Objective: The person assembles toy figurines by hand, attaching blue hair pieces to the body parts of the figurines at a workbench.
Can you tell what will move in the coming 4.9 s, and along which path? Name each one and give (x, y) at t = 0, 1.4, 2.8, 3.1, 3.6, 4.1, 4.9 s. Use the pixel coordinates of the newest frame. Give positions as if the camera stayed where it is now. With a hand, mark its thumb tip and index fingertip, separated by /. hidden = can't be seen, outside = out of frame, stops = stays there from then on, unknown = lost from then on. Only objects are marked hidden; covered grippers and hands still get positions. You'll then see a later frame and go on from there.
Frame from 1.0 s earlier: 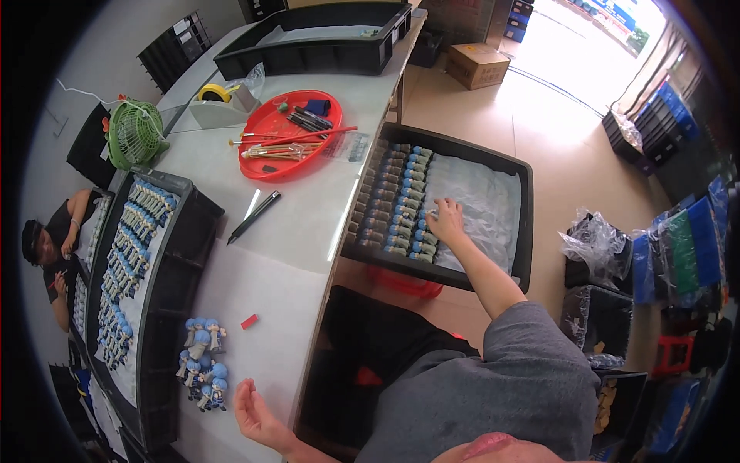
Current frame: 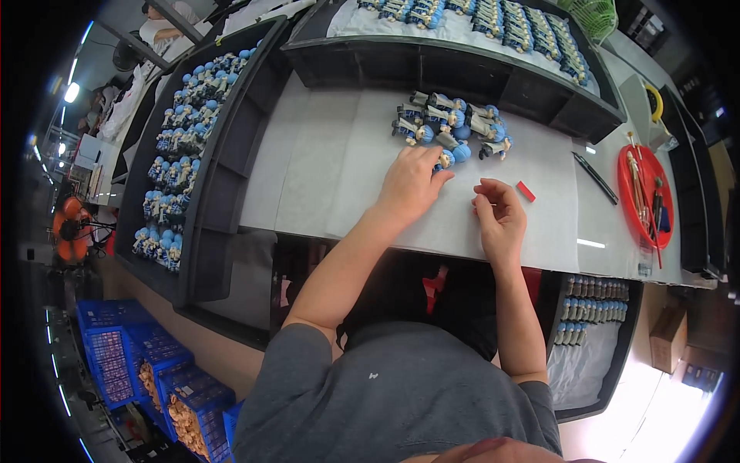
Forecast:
blue-haired figurine: (441, 160) (466, 183) (464, 179) (465, 180) (467, 181) (472, 188) (470, 191)
left hand: (446, 170)/(439, 147) (450, 166)/(464, 157) (450, 161)/(461, 153) (454, 165)/(461, 153) (451, 173)/(458, 150) (458, 184)/(466, 161) (461, 190)/(471, 158)
right hand: (479, 197)/(484, 181) (486, 195)/(478, 182) (473, 202)/(486, 176) (470, 206)/(490, 176) (473, 207)/(492, 174) (472, 206)/(489, 180) (468, 212)/(488, 177)

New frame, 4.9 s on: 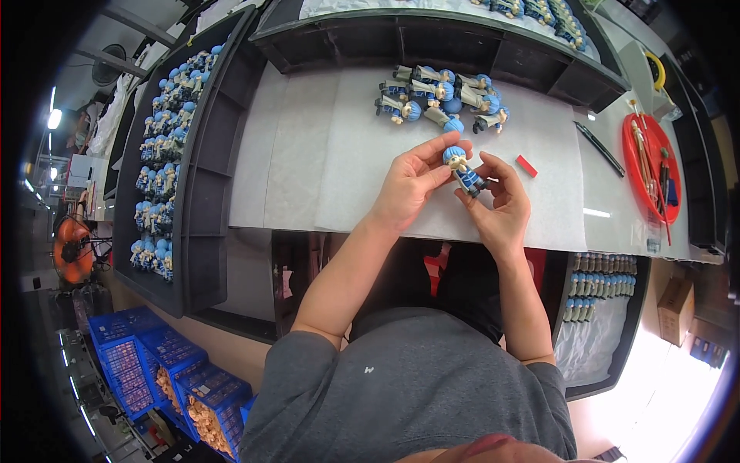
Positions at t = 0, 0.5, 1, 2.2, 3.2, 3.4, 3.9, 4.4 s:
blue-haired figurine: (462, 170) (469, 176) (626, 279) (603, 308) hidden hidden hidden hidden
blue-haired figurine: (399, 109) (399, 109) (399, 109) (399, 109) (452, 164) (455, 165) stops
left hand: (451, 170)/(460, 134) (456, 168)/(462, 145) (457, 193)/(462, 167) (404, 115)/(404, 85) (439, 149)/(450, 135) (437, 149)/(450, 135) (436, 150)/(450, 137) (441, 154)/(449, 138)
right hand: (461, 193)/(481, 154) (465, 195)/(477, 169) (618, 285)/(630, 283) (623, 330)/(613, 319) (472, 178)/(461, 165) (475, 179)/(462, 167) (476, 180)/(466, 167) (459, 195)/(479, 158)

